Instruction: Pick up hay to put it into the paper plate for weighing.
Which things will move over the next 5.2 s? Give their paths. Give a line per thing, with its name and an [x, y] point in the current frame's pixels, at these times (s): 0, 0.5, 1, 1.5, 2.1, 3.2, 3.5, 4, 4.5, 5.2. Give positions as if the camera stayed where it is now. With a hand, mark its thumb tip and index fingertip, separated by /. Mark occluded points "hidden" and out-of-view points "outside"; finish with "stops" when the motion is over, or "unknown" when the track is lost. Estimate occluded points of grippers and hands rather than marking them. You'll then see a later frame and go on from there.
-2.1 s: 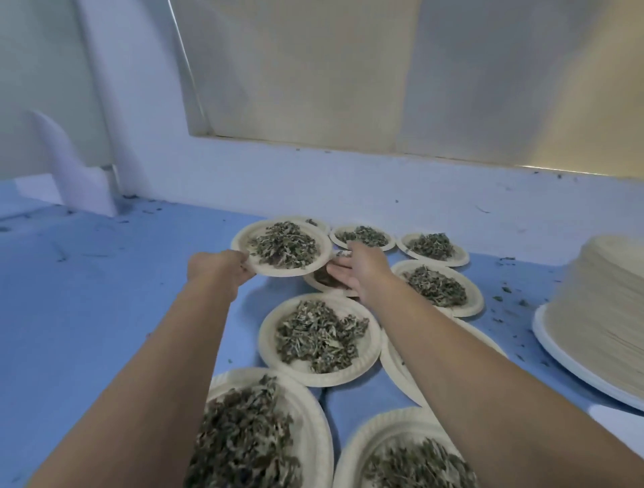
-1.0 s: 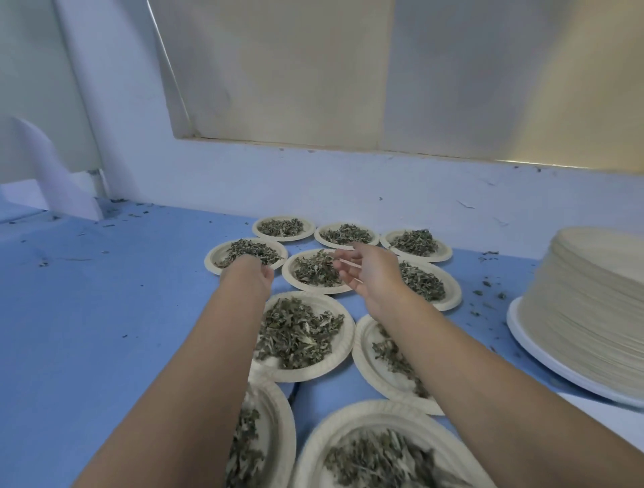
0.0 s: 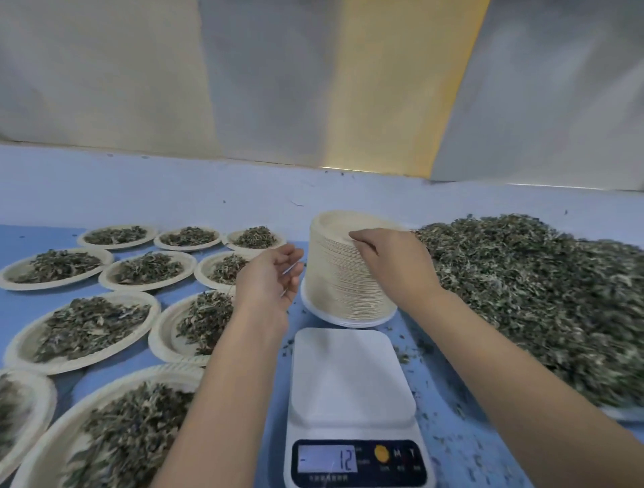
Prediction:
beige paper plate: [356, 226] [360, 228] [341, 227] [348, 292] [349, 360] [354, 369] stops
left hand: [286, 259]/[295, 247] [293, 266]/[303, 255] [302, 237]/[308, 252] [278, 277]/[290, 276] [267, 311]/[275, 344] [417, 270]/[445, 280] [441, 271]/[468, 281] [437, 269]/[464, 278] [452, 273]/[479, 288] [450, 285]/[473, 300]
right hand: [359, 237]/[348, 228] [366, 241]/[350, 224] [343, 276]/[331, 263] [424, 284]/[411, 259] [444, 324]/[408, 336] [486, 363]/[486, 310] [454, 344]/[477, 311] [450, 312]/[458, 288] [452, 314]/[458, 313] [467, 316]/[468, 315]

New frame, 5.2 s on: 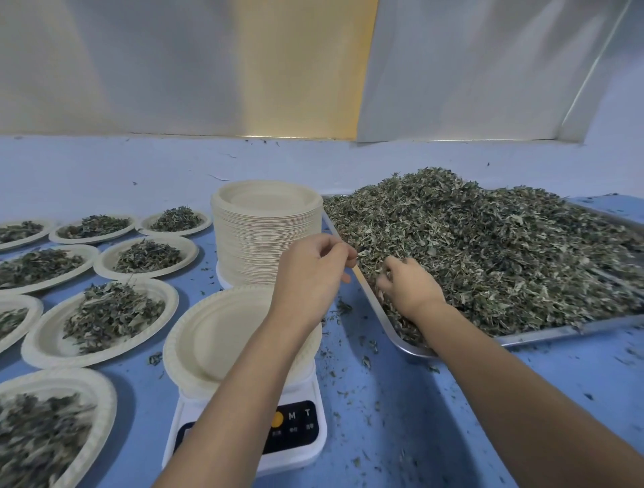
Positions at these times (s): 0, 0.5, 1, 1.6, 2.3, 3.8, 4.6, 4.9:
large handful of hay: [394, 282] [412, 264] [290, 244] [236, 277] [230, 282] [199, 265] [193, 263] [191, 264]
left hand: [342, 241]/[361, 253] [330, 252]/[346, 254] [249, 232]/[271, 246] [207, 228]/[248, 231] [208, 248]/[236, 258] [180, 254]/[192, 244] [179, 250]/[198, 237] [180, 250]/[196, 239]
right hand: [383, 272]/[386, 271] [422, 231]/[406, 236] [296, 204]/[283, 204] [222, 258]/[219, 256] [200, 266]/[223, 223] [254, 248]/[232, 250] [261, 247]/[240, 243] [259, 246]/[241, 245]

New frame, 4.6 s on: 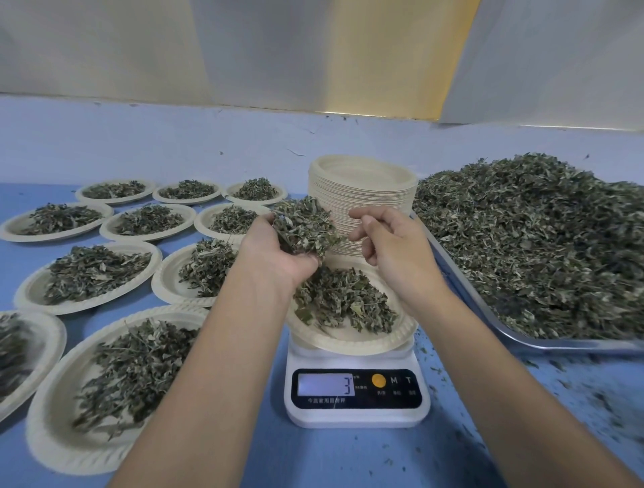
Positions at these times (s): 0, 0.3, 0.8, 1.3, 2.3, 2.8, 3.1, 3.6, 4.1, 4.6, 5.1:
large handful of hay: [304, 227] [303, 228] [307, 231] [306, 236] [304, 241] [298, 240] [306, 242] [301, 241] [293, 240] [302, 240] [306, 240]
left hand: [292, 214]/[313, 203] [294, 214]/[312, 204] [296, 218]/[317, 209] [299, 220]/[320, 215] [297, 223]/[308, 219] [285, 218]/[300, 211] [299, 219]/[314, 214] [295, 221]/[311, 217] [282, 222]/[294, 215] [292, 221]/[307, 215] [302, 219]/[313, 215]
right hand: [367, 219]/[348, 213] [365, 218]/[347, 215] [355, 204]/[343, 233] [323, 231]/[324, 211] [364, 210]/[367, 203] [368, 223]/[362, 238] [326, 227]/[326, 220] [315, 253]/[312, 247] [353, 219]/[355, 211] [341, 232]/[340, 215] [319, 249]/[313, 225]

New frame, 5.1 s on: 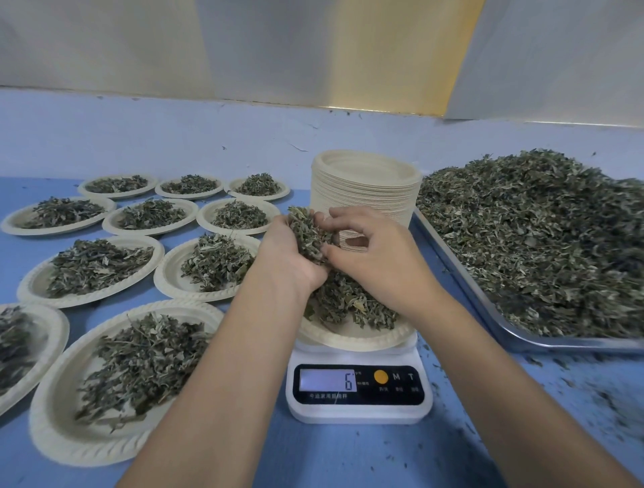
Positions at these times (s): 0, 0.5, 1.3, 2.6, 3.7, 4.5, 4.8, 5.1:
beige paper plate: [355, 301] [355, 301] [355, 301] [355, 301] [355, 301] [355, 301] [347, 299] [337, 289]
large handful of hay: [309, 235] [307, 236] [298, 233] [509, 245] hidden hidden hidden hidden
left hand: [305, 214]/[316, 210] [306, 215]/[316, 211] [292, 214]/[310, 206] [499, 218]/[510, 228] [467, 219]/[493, 212] [282, 233]/[298, 224] [290, 246]/[305, 241] [292, 246]/[298, 237]
right hand: [322, 245]/[316, 220] [328, 245]/[320, 234] [349, 217]/[352, 217] [537, 227]/[512, 228] [506, 215]/[514, 203] [411, 244]/[392, 230] [402, 255]/[385, 240] [392, 245]/[376, 230]

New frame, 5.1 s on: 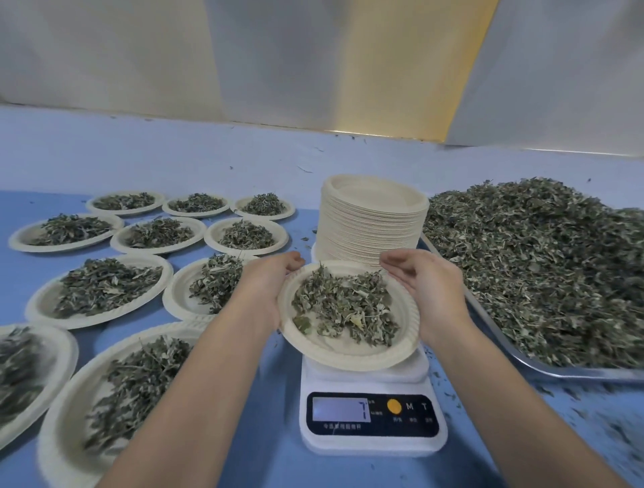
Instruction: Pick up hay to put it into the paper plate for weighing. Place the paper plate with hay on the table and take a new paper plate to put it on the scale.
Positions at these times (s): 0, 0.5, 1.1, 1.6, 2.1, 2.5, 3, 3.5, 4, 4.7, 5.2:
beige paper plate: [348, 314] [230, 281] [90, 285] outside [14, 280] stops
beige paper plate: [375, 195] [375, 195] [375, 195] [375, 195] [375, 195] [375, 195] [375, 195] [376, 193] [378, 171] [371, 238] [363, 308]
left hand: [302, 269]/[308, 260] [178, 258]/[193, 248] unknown
right hand: [401, 270]/[386, 255] [292, 235]/[273, 221] [102, 237]/[60, 238] [88, 250]/[45, 255] [109, 251]/[68, 255] [205, 228]/[183, 223] [369, 195]/[354, 186] [367, 202]/[354, 191] [382, 193]/[365, 176] [428, 226]/[432, 195] [404, 276]/[409, 292]

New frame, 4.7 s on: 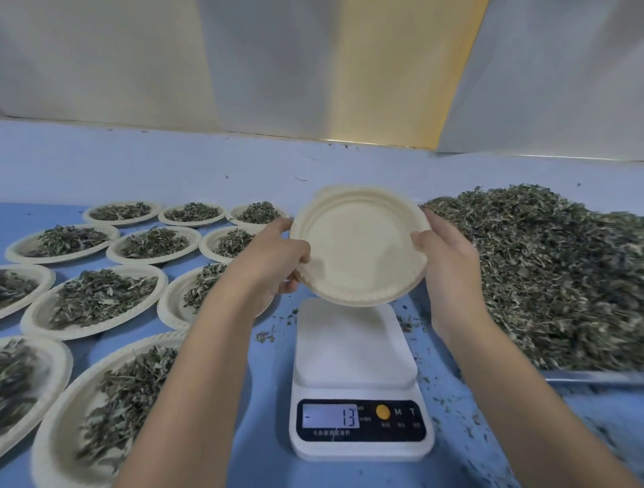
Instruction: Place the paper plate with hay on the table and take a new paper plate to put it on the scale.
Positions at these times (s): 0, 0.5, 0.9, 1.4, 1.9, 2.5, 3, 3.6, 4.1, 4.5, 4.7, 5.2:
beige paper plate: [360, 247] [354, 315] [352, 331] [357, 333] stops
small handful of hay: hidden hidden hidden hidden hidden hidden hidden hidden [483, 291] [482, 242] [406, 244] [350, 294]
left hand: [302, 257]/[306, 228] [295, 282]/[290, 298] [299, 286]/[287, 312] [365, 260]/[363, 274] [465, 254]/[490, 266] [455, 248]/[482, 260] [452, 250]/[475, 263] [444, 253]/[469, 264] [428, 250]/[451, 259] [359, 234]/[381, 237] [315, 224]/[336, 224] [307, 218]/[329, 219]
right hand: [414, 234]/[419, 204] [393, 284]/[399, 298] [394, 300]/[421, 310] [473, 285]/[462, 295] [495, 327]/[486, 342] [468, 286]/[493, 273] [453, 289]/[448, 265] [462, 303]/[456, 291] [483, 270]/[479, 267] [494, 202]/[481, 201] [407, 216]/[398, 217] [343, 272]/[360, 307]

